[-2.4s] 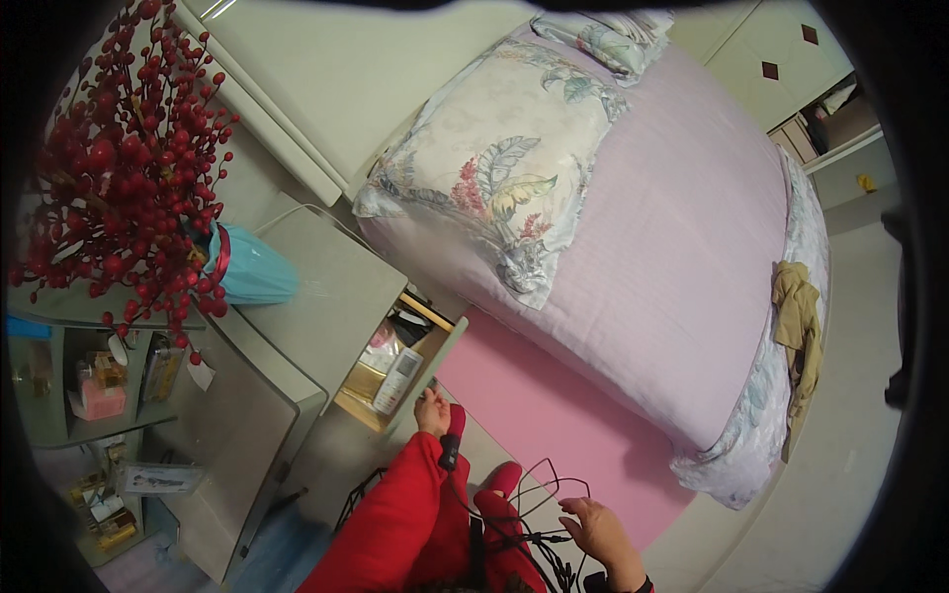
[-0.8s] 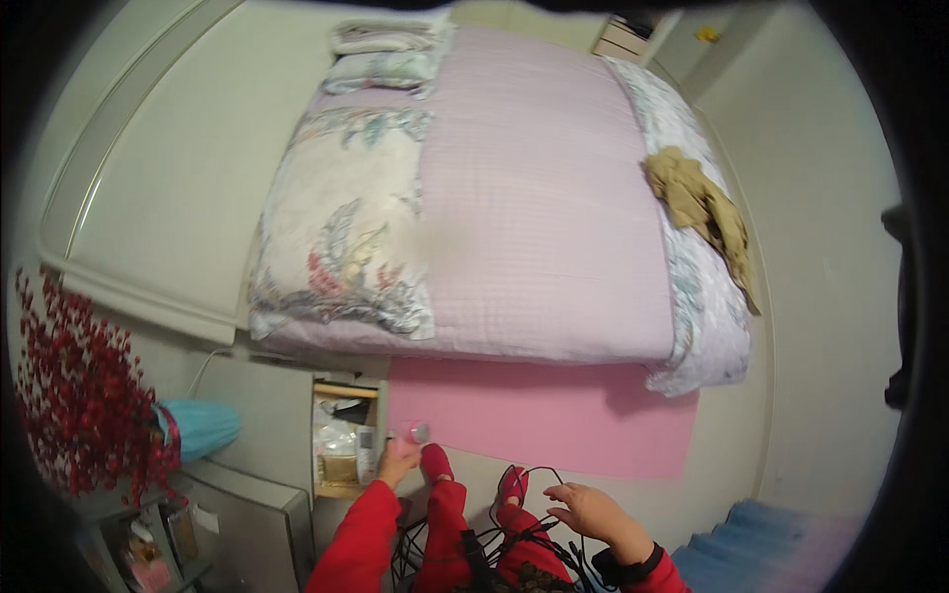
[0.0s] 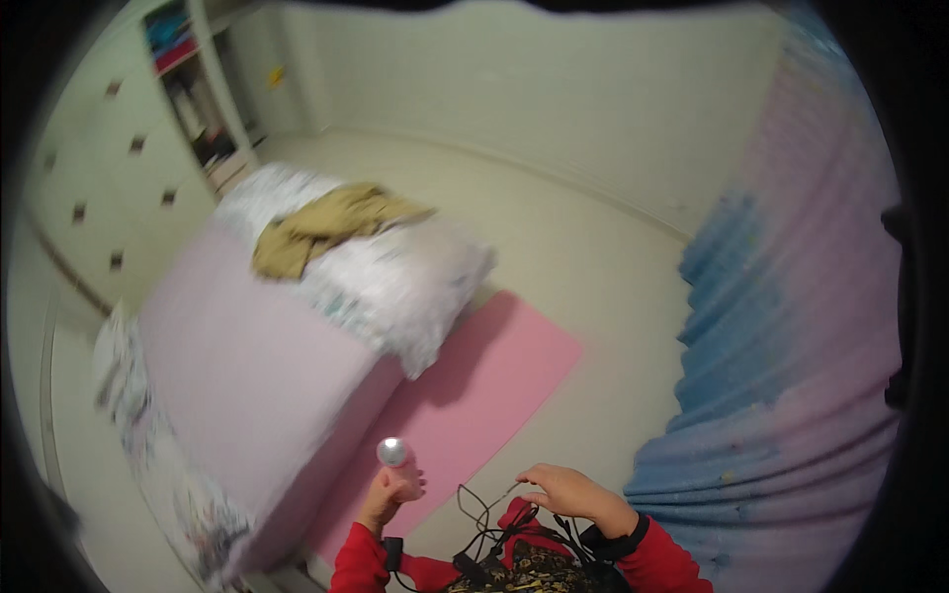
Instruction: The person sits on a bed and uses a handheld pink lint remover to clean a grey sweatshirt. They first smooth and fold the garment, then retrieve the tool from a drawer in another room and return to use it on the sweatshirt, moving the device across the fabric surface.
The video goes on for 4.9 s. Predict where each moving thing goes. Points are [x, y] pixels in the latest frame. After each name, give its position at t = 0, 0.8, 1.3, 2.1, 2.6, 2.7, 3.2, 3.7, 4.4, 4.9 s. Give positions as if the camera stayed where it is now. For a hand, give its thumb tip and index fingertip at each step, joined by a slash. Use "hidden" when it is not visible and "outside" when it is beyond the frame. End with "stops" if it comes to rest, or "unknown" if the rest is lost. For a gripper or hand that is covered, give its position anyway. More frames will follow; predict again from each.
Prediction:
pink lint remover: [397, 467] [701, 213] [660, 131] [508, 74] [418, 69] [404, 71] [371, 65] [331, 69] [299, 72] [269, 82]
left hand: [404, 487]/[408, 466] [690, 235]/[686, 203] [651, 150]/[644, 123] [510, 81]/[497, 76] [429, 69]/[413, 72] [412, 71]/[399, 75] [378, 67]/[366, 65] [329, 76]/[322, 74] [283, 84]/[279, 82] [246, 98]/[242, 99]
right hand: [523, 501]/[518, 480] [701, 216]/[685, 213] [670, 135]/[649, 130] [516, 76]/[502, 83] [429, 80]/[423, 67] [416, 80]/[409, 69] [373, 71]/[368, 74] [331, 69]/[328, 73] [299, 72]/[297, 75] [269, 82]/[267, 86]

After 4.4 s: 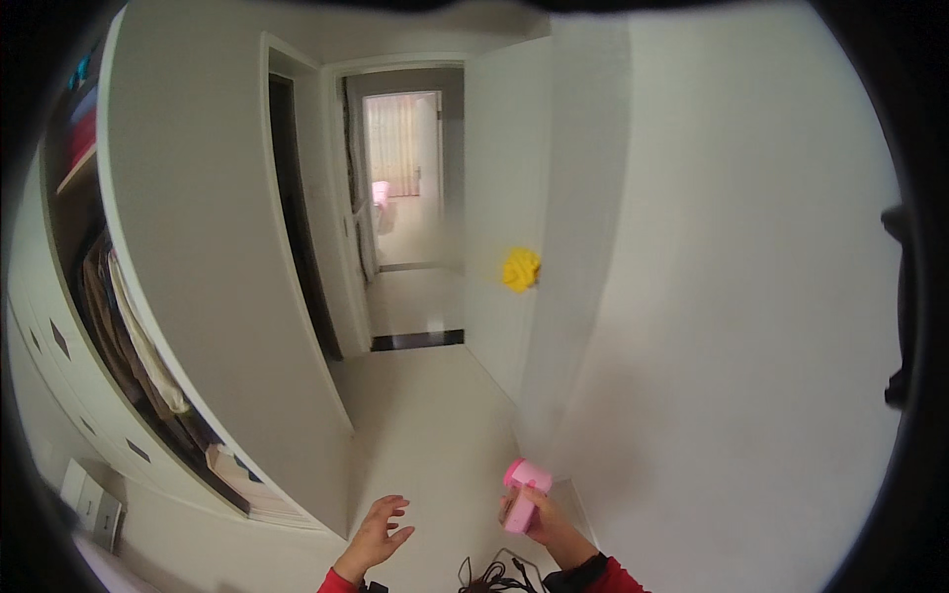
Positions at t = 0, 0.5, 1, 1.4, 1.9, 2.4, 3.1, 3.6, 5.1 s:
pink lint remover: [525, 492] [444, 346] [433, 274] [421, 238] [419, 216] [415, 197] [411, 186] [401, 183] [366, 179]
left hand: [411, 531]/[405, 503] [340, 363]/[332, 349] [347, 242]/[333, 230] [332, 210]/[319, 202] [327, 202]/[320, 196] [369, 190]/[365, 192] [411, 190]/[408, 182] [401, 185]/[399, 182] [369, 179]/[365, 179]
right hand: [524, 489]/[513, 485] [443, 340]/[433, 347] [433, 269]/[427, 276] [420, 234]/[416, 240] [418, 213]/[415, 219] [418, 192]/[412, 199] [410, 186]/[415, 188] [404, 179]/[402, 184] [392, 168]/[391, 170]

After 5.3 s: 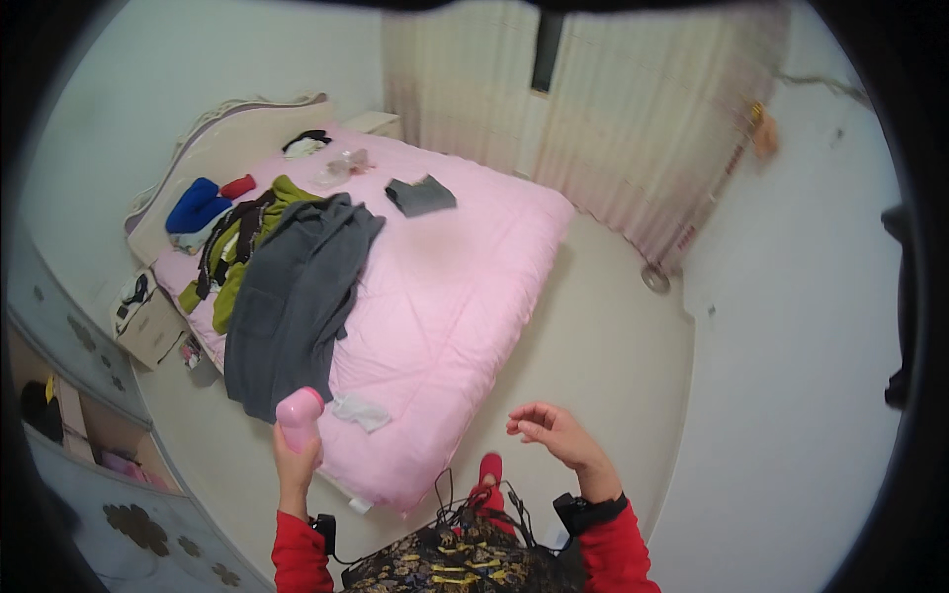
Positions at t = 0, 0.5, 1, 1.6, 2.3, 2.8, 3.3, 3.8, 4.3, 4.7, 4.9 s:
pink lint remover: [300, 417] [336, 370] [315, 348] [276, 342] [268, 376] [267, 363] [293, 385] [299, 386] [295, 368] [298, 379] [291, 387]
grey fleece garment: [298, 296] [298, 296] [298, 296] [298, 296] [298, 296] [303, 300] [315, 317] [318, 315] [309, 323] [313, 319] [312, 315]
left hand: [314, 438]/[291, 415] [355, 382]/[330, 371] [333, 353]/[309, 350] [289, 344]/[277, 347] [281, 368]/[268, 380] [278, 351]/[266, 359] [302, 378]/[289, 382] [305, 380]/[295, 381] [300, 365]/[289, 369] [305, 375]/[292, 377] [299, 381]/[288, 386]
right hand: [521, 425]/[513, 419] [554, 311]/[547, 312] [533, 271]/[529, 272] [407, 250]/[410, 251] [366, 296]/[367, 275] [384, 305]/[386, 298] [392, 296]/[394, 292] [394, 292]/[398, 291] [394, 294]/[394, 290] [395, 295]/[396, 292] [382, 300]/[386, 294]

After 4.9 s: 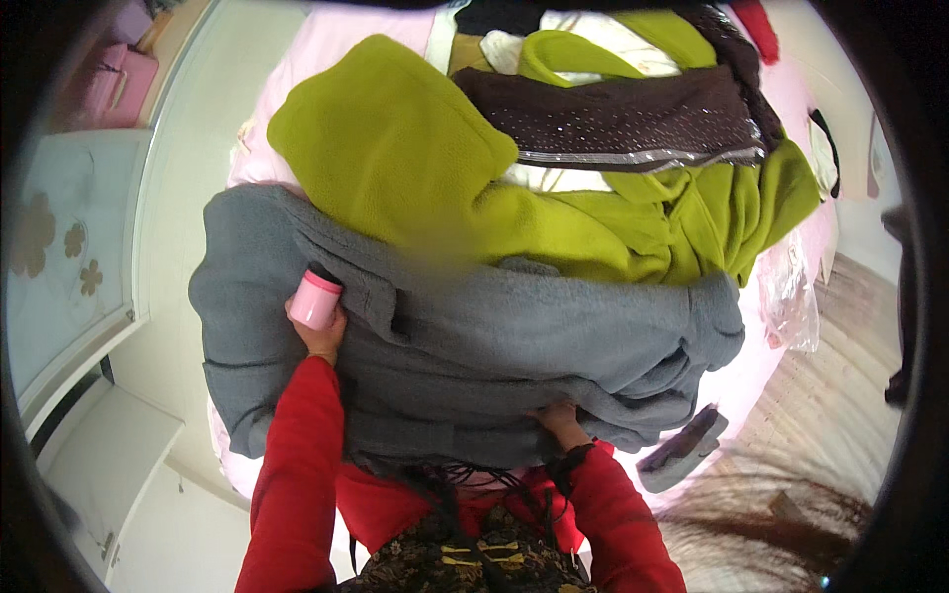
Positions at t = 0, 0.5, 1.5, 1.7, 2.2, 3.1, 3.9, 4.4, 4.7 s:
pink lint remover: [314, 299] [285, 287] [309, 453] [323, 471] [315, 472] [315, 468] [219, 452] [254, 399] [269, 392]
grey fleece garment: [452, 348] [480, 341] [475, 373] [475, 373] [475, 373] [475, 373] [475, 373] [479, 383] [505, 380]
left hand: [335, 302]/[312, 292] [309, 313]/[292, 298] [318, 477]/[296, 450] [324, 493]/[298, 465] [319, 493]/[295, 471] [317, 493]/[292, 467] [240, 469]/[228, 446] [248, 415]/[249, 402] [267, 411]/[271, 389]
right hand: [518, 413]/[541, 387] [523, 394]/[566, 373] [479, 553]/[495, 536] [481, 571]/[489, 551] outside/[454, 581] outside [593, 507]/[610, 479] [575, 560]/[598, 536] [577, 577]/[602, 554]

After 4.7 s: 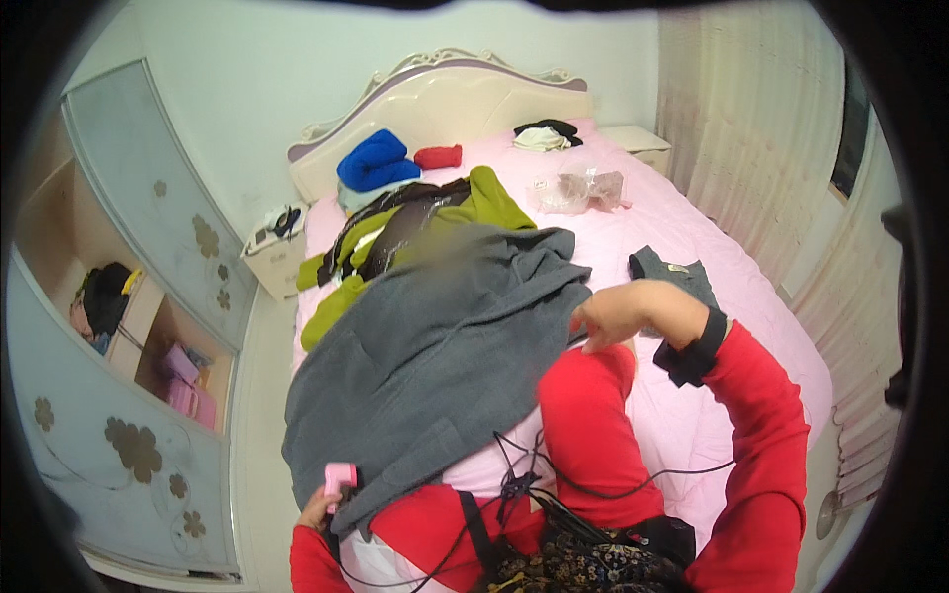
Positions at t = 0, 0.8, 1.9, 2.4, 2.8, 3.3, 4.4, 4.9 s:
pink lint remover: [338, 480] [316, 487] [373, 500] [330, 568] [356, 464] [337, 469] [286, 440] [319, 423]
grey fleece garment: [437, 356] [444, 359] [421, 383] [419, 389] [436, 376] [437, 365] [436, 365] [437, 354]
left hand: [339, 496]/[341, 486] [325, 501]/[324, 497] [382, 518]/[363, 514] [344, 581]/[337, 578] [360, 487]/[352, 478] [344, 487]/[341, 484] [286, 461]/[269, 442] [329, 436]/[313, 436]
right hand: [587, 358]/[576, 331] [587, 346]/[576, 329] [562, 391]/[546, 374] [561, 393]/[547, 376] [554, 401]/[545, 384] [518, 342]/[509, 323] [500, 281]/[501, 273] [493, 331]/[482, 296]

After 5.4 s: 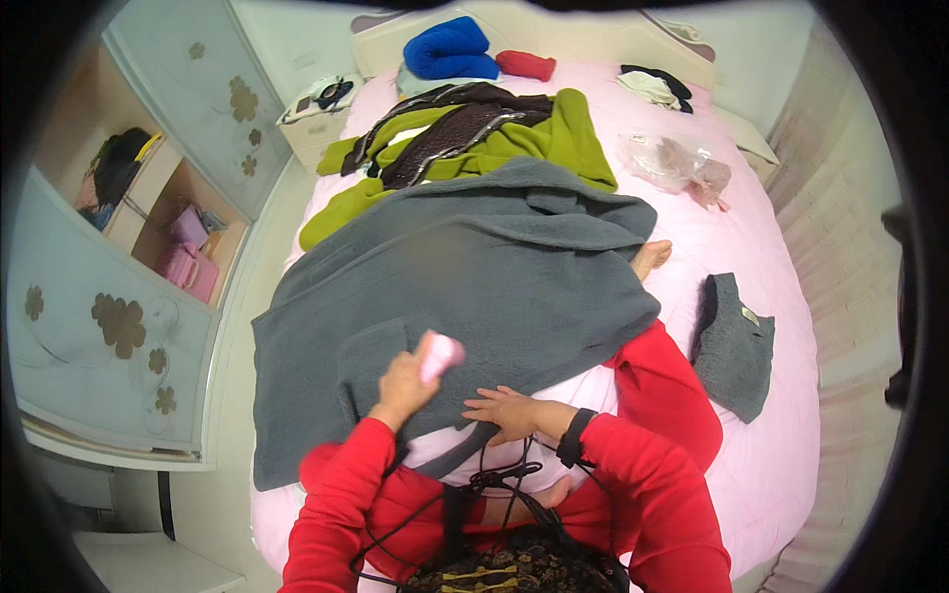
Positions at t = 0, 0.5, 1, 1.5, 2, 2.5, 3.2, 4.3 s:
pink lint remover: [439, 356] [488, 347] [443, 323] [444, 325] [456, 317] [481, 317] [436, 302] [505, 324]
grey fleece garment: [452, 296] [474, 287] stops
left hand: [431, 377]/[425, 331] [476, 369]/[482, 326] [447, 350]/[424, 303] [447, 352]/[422, 306] [466, 344]/[441, 297] [482, 349]/[474, 303] [438, 326]/[426, 281] [495, 349]/[499, 308]
right hand: [493, 443]/[463, 412] [557, 390]/[539, 364] [520, 362]/[521, 350] [506, 340]/[509, 338] [540, 335]/[544, 334] [546, 368]/[550, 357] [554, 374]/[550, 361] [553, 375]/[550, 364]

